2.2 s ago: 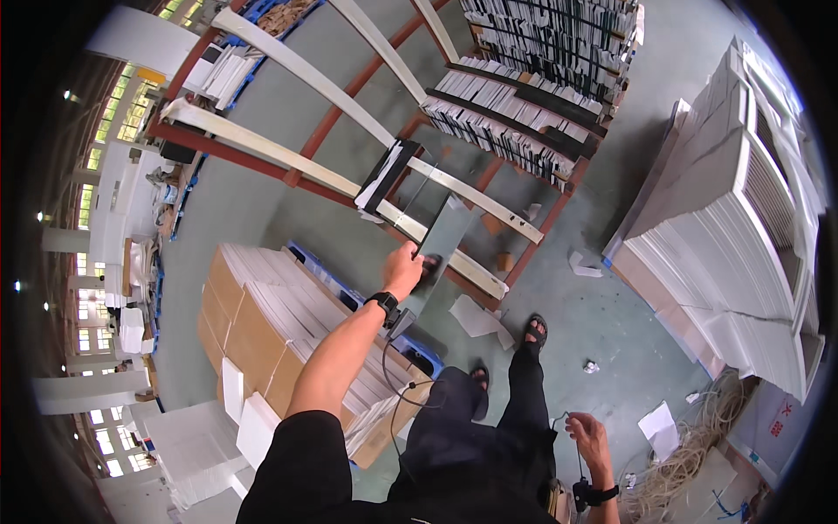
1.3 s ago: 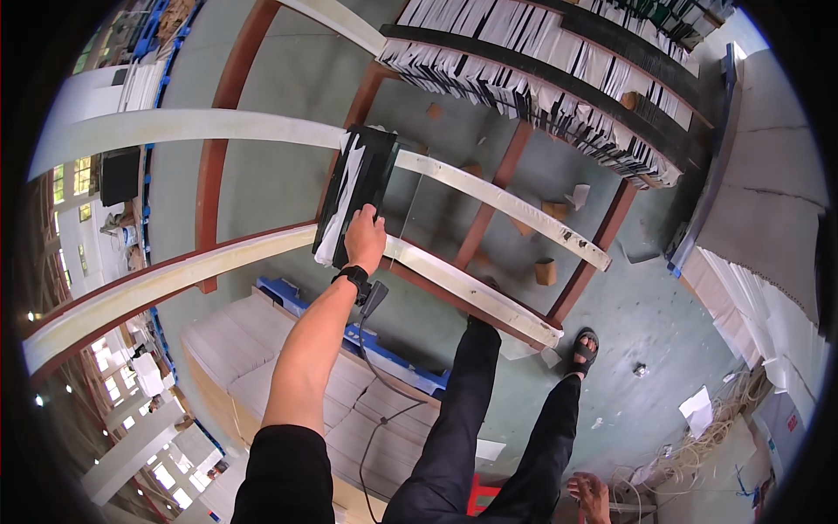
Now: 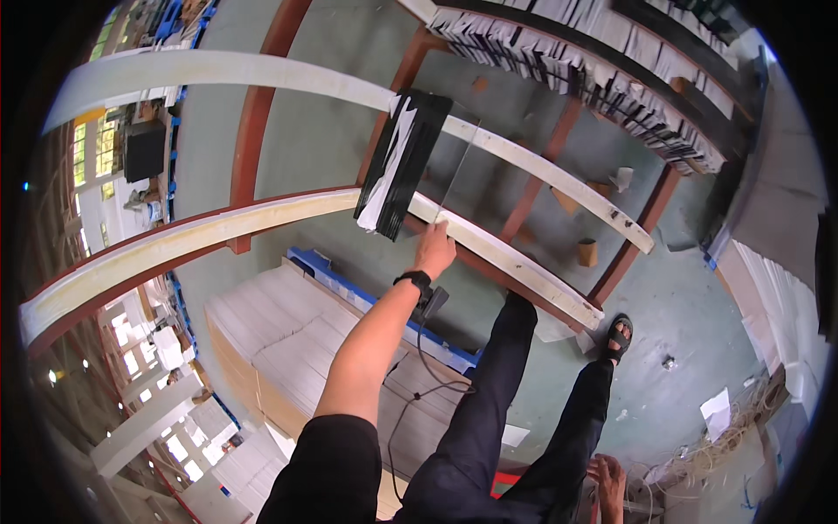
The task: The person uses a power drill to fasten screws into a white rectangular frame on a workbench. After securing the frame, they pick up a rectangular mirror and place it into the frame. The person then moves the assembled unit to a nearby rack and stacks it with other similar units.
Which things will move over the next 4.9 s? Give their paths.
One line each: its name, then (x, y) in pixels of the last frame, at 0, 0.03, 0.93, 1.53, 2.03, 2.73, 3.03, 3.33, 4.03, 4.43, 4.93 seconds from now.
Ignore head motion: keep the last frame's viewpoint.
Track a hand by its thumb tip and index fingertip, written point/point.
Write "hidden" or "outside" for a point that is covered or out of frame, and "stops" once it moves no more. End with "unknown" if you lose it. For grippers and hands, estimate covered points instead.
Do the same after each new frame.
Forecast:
left hand: (454, 240)/(450, 223) (461, 244)/(458, 228) outside/(670, 521) outside outside outside outside outside outside outside outside
right hand: (603, 466)/(599, 460) (603, 465)/(598, 460) outside outside outside outside outside stops

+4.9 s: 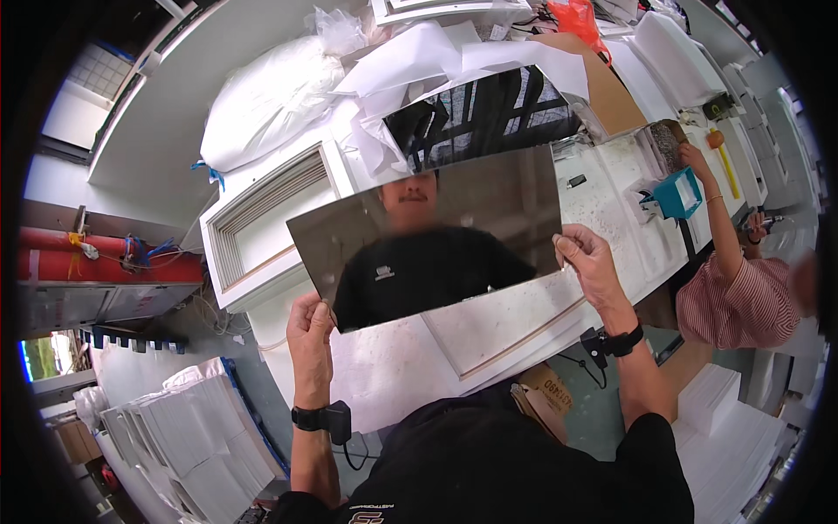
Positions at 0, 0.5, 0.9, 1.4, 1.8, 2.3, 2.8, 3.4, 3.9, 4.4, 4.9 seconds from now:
rectangular mirror: (432, 238) (435, 349) (442, 349) (443, 349) (440, 338) stops
rectangular mirror: (481, 115) (481, 115) (481, 115) (481, 115) (481, 115) (481, 115) (481, 115) (495, 129) (488, 129) (477, 129) (497, 109)
thin white paper sheet: hidden (528, 194) (528, 194) (528, 194) (528, 194) (519, 199) (584, 264) hidden hidden hidden hidden
left hand: (323, 303)/(324, 296) (357, 387)/(351, 367) (363, 386)/(360, 368) (368, 384)/(372, 388) (372, 378)/(371, 382) (371, 378)/(369, 383) (367, 376)/(355, 370) (447, 203)/(424, 176) (483, 217)/(462, 176) unknown
right hand: (558, 241)/(554, 236) (529, 352)/(529, 350) (531, 346)/(530, 346) (529, 354)/(527, 354) (522, 337)/(528, 344) (530, 234)/(530, 202) (609, 296)/(611, 298) (577, 133)/(581, 127) (575, 121)/(577, 127) (571, 116)/(574, 126) (582, 86)/(589, 99)

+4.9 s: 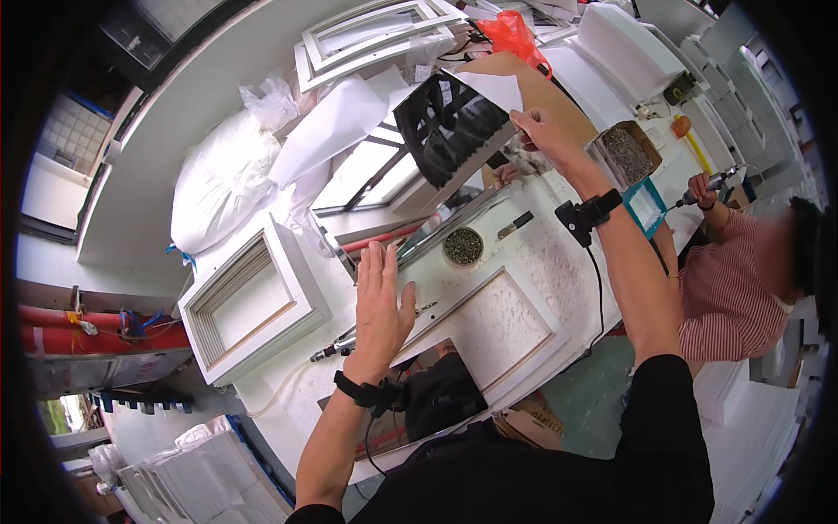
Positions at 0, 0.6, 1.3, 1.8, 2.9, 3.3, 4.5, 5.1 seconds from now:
rectangular mirror: (419, 168) (406, 198) (411, 338) (409, 371) (412, 392) (409, 394) (417, 394) (417, 394)
rectangular mirror: hidden hidden (402, 199) (402, 199) (402, 199) (402, 199) (412, 191) (416, 186)
left hand: (409, 287)/(391, 248) (334, 273)/(333, 266) (314, 401)/(312, 395) (314, 434)/(310, 431) (351, 436)/(341, 442) (346, 431)/(334, 435) (381, 286)/(355, 258) (378, 288)/(357, 260)
right hand: (509, 118)/(520, 130) (508, 159)/(508, 168) (515, 322)/(517, 319) (497, 358)/(498, 352) (476, 400)/(498, 394) (479, 366)/(497, 367) (516, 155)/(518, 161) (514, 153)/(523, 153)

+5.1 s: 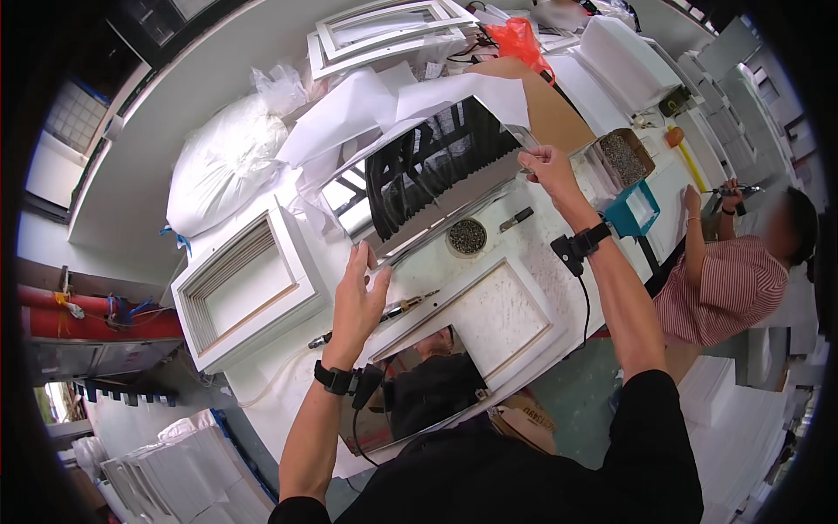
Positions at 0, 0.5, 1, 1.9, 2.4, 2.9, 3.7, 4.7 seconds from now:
rectangular mirror: (426, 178) (418, 170) (393, 221) (391, 363) (388, 366) (395, 382) (406, 388) (419, 389)
left hand: (385, 275)/(364, 248) (354, 252)/(356, 252) (309, 310)/(299, 294) (302, 409)/(293, 405) (311, 429)/(306, 423) (330, 444)/(327, 446) (350, 435)/(344, 439) (383, 287)/(358, 258)
right hand: (518, 153)/(526, 154) (511, 134)/(517, 150) (531, 212)/(529, 215) (503, 338)/(504, 333) (501, 361)/(503, 358) (499, 368)/(503, 374) (481, 378)/(488, 382) (522, 160)/(521, 161)

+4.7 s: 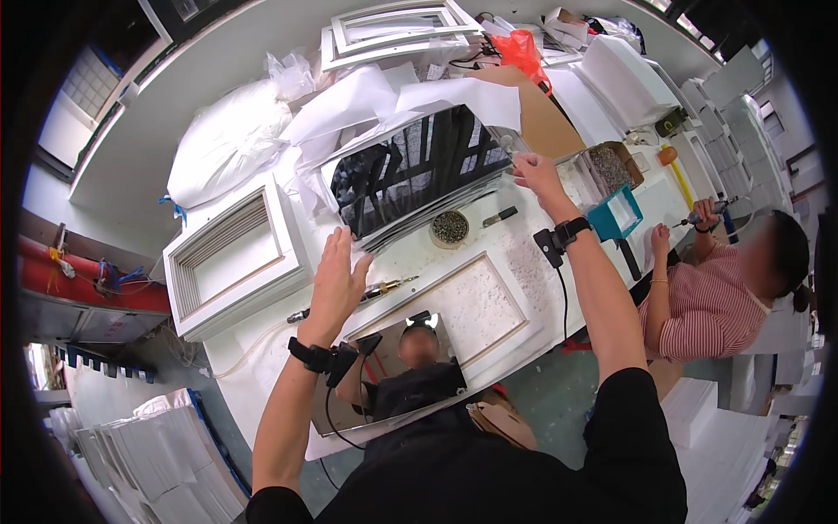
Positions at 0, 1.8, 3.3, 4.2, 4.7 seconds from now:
rectangular mirror: (419, 170) (370, 302) (382, 379) (377, 375) (369, 377)
left hand: (366, 260)/(345, 231) (288, 358)/(281, 356) (320, 405)/(315, 411) (325, 385)/(314, 377) (321, 385)/(320, 384)
right hand: (513, 158)/(512, 160) (492, 292)/(502, 291) (464, 376)/(480, 380) (446, 334)/(457, 336) (449, 328)/(459, 331)

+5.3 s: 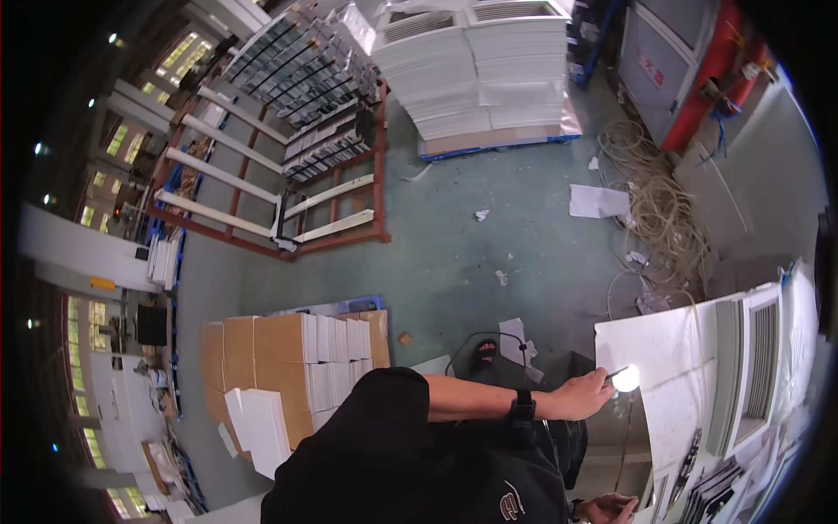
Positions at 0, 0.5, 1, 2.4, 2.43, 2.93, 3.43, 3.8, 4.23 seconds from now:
rectangular mirror: (613, 445) (514, 310) (437, 219) (291, 182) (293, 183) (298, 207) (302, 214) (303, 216) (293, 213)
left hand: (614, 388)/(602, 382) (442, 281)/(440, 289) (369, 236)/(374, 257) (277, 209)/(275, 215) (279, 210)/(277, 217) (289, 230)/(288, 234) (298, 240)/(295, 242) (299, 243)/(295, 245) (282, 239)/(286, 243)
right hand: (632, 496)/(608, 497) (590, 322)/(577, 346) (481, 183)/(490, 197) (304, 149)/(301, 149) (306, 152)/(302, 151) (304, 181)/(299, 180) (305, 190)/(299, 189) (307, 191)/(300, 191) (295, 184)/(297, 185)

